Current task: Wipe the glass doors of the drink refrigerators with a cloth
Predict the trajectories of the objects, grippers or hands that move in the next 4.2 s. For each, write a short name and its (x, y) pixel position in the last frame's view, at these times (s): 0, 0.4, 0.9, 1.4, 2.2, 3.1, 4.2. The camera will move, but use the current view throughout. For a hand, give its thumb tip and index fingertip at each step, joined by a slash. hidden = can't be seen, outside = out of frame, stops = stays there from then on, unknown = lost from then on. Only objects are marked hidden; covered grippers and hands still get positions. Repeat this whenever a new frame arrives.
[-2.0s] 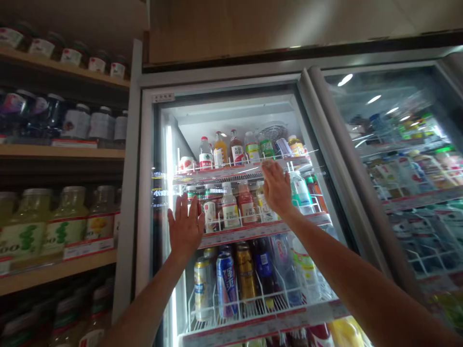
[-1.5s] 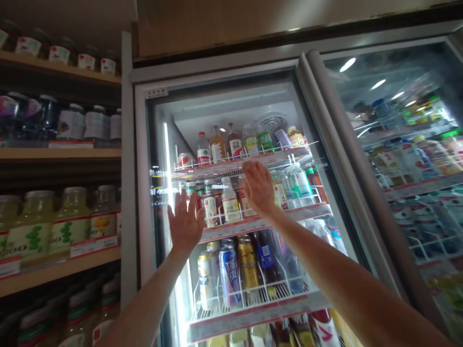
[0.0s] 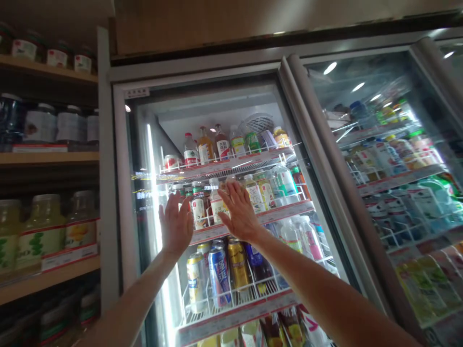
small pale cloth: (230, 189) (233, 186) (241, 181) (216, 186) (246, 196) (208, 213) (234, 245)
left hand: (195, 210)/(193, 193) (242, 197)/(243, 183) (240, 190)/(239, 177) (216, 193)/(214, 180) (242, 205)/(246, 192) (219, 223)/(219, 207) (230, 260)/(235, 243)
right hand: (222, 206)/(222, 185) (262, 186)/(263, 168) (266, 189)/(266, 172) (265, 191)/(264, 174) (267, 198)/(264, 180) (273, 201)/(268, 185) (274, 207)/(272, 188)

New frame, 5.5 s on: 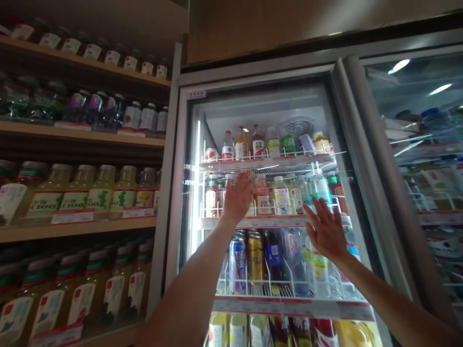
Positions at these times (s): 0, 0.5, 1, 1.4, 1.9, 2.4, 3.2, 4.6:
small pale cloth: (247, 181) (233, 167) (224, 168) (218, 181) (205, 190) (212, 178) (335, 168) (277, 190)
left hand: (251, 193)/(255, 181) (245, 175)/(244, 162) (230, 174)/(228, 163) (223, 189)/(221, 177) (212, 200)/(211, 188) (226, 183)/(222, 172) (340, 183)/(347, 175) (277, 200)/(283, 189)
right hand: (305, 223)/(303, 204) (305, 223)/(302, 204) (305, 223)/(303, 204) (305, 223)/(303, 205) (306, 223)/(303, 205) (305, 223)/(302, 205) (399, 176)/(402, 153) (317, 203)/(316, 185)

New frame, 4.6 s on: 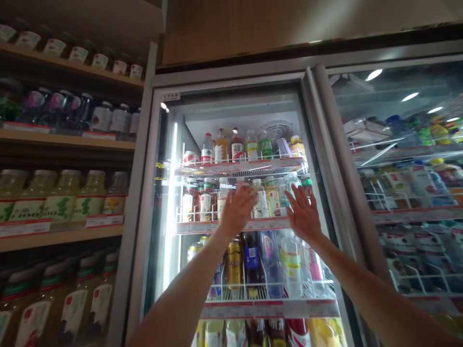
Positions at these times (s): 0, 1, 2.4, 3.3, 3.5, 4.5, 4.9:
small pale cloth: (249, 194) (202, 198) (175, 210) (183, 234) (186, 232) (214, 200) (219, 184)
left hand: (248, 204)/(254, 193) (212, 208)/(214, 195) (194, 220)/(190, 204) (190, 247)/(190, 232) (192, 245)/(191, 229) (206, 209)/(209, 195) (214, 190)/(217, 179)

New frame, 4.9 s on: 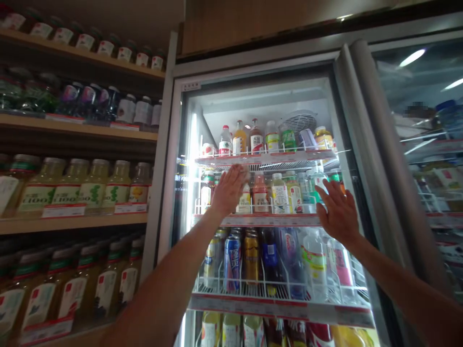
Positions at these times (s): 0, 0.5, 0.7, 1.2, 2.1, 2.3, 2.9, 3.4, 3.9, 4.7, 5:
small pale cloth: (240, 175) (206, 153) (241, 162) (247, 166) (274, 161) (294, 168) (332, 177) (315, 193) (282, 223) (292, 241) (304, 223)
left hand: (235, 181)/(238, 171) (222, 162)/(222, 151) (232, 167)/(233, 157) (250, 176)/(245, 154) (221, 194)/(213, 176) (222, 202)/(212, 183) (226, 208)/(214, 189) (225, 208)/(214, 190) (222, 216)/(213, 198) (219, 265)/(216, 244) (219, 265)/(215, 245)
right hand: (317, 203)/(314, 186) (317, 203)/(314, 186) (317, 203)/(313, 185) (299, 194)/(295, 176) (274, 173)/(270, 157) (288, 180)/(284, 162) (309, 188)/(312, 170) (307, 207)/(307, 186) (297, 234)/(291, 213) (296, 259)/(292, 237) (290, 246)/(290, 224)

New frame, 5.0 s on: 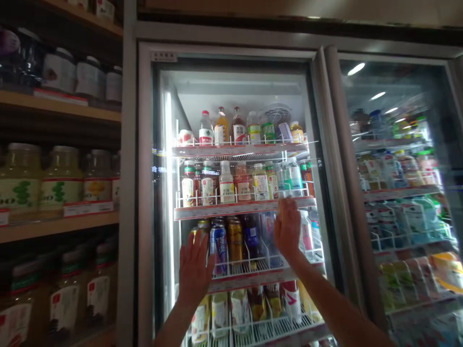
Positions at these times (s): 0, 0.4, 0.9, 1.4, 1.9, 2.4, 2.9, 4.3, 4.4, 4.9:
small pale cloth: (286, 206) (248, 198) (203, 240) (165, 293) (227, 233) (260, 213) (290, 236) (307, 191) (273, 206) (299, 188)
left hand: (210, 254)/(207, 235) (197, 270)/(196, 249) (159, 305)/(164, 277) (138, 318)/(140, 288) (186, 288)/(184, 264) (227, 267)/(225, 246) (252, 257)/(251, 237) unknown
right hand: (274, 227)/(275, 208) (245, 227)/(236, 208) (207, 257)/(191, 242) (171, 294)/(148, 286) (230, 255)/(214, 241) (261, 239)/(251, 222) (291, 243)/(282, 226) (296, 206)/(300, 188) (284, 212)/(280, 195) (286, 204)/(288, 186)

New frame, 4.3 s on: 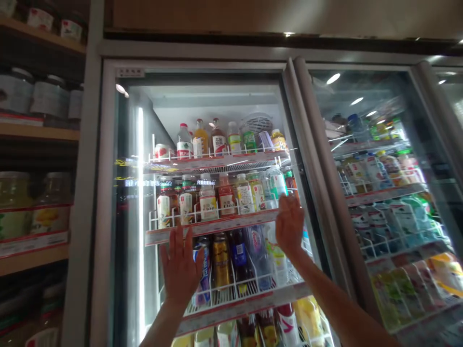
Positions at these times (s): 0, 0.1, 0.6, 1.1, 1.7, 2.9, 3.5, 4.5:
small pale cloth: (288, 203) (253, 222) (279, 200) (273, 191) (288, 169) (222, 147) (134, 171) (160, 268)
right hand: (278, 220)/(279, 201) (266, 227)/(259, 210) (268, 218)/(266, 200) (270, 204)/(268, 185) (275, 183)/(274, 165) (211, 165)/(207, 148) (132, 187)/(114, 174) (174, 265)/(147, 259)

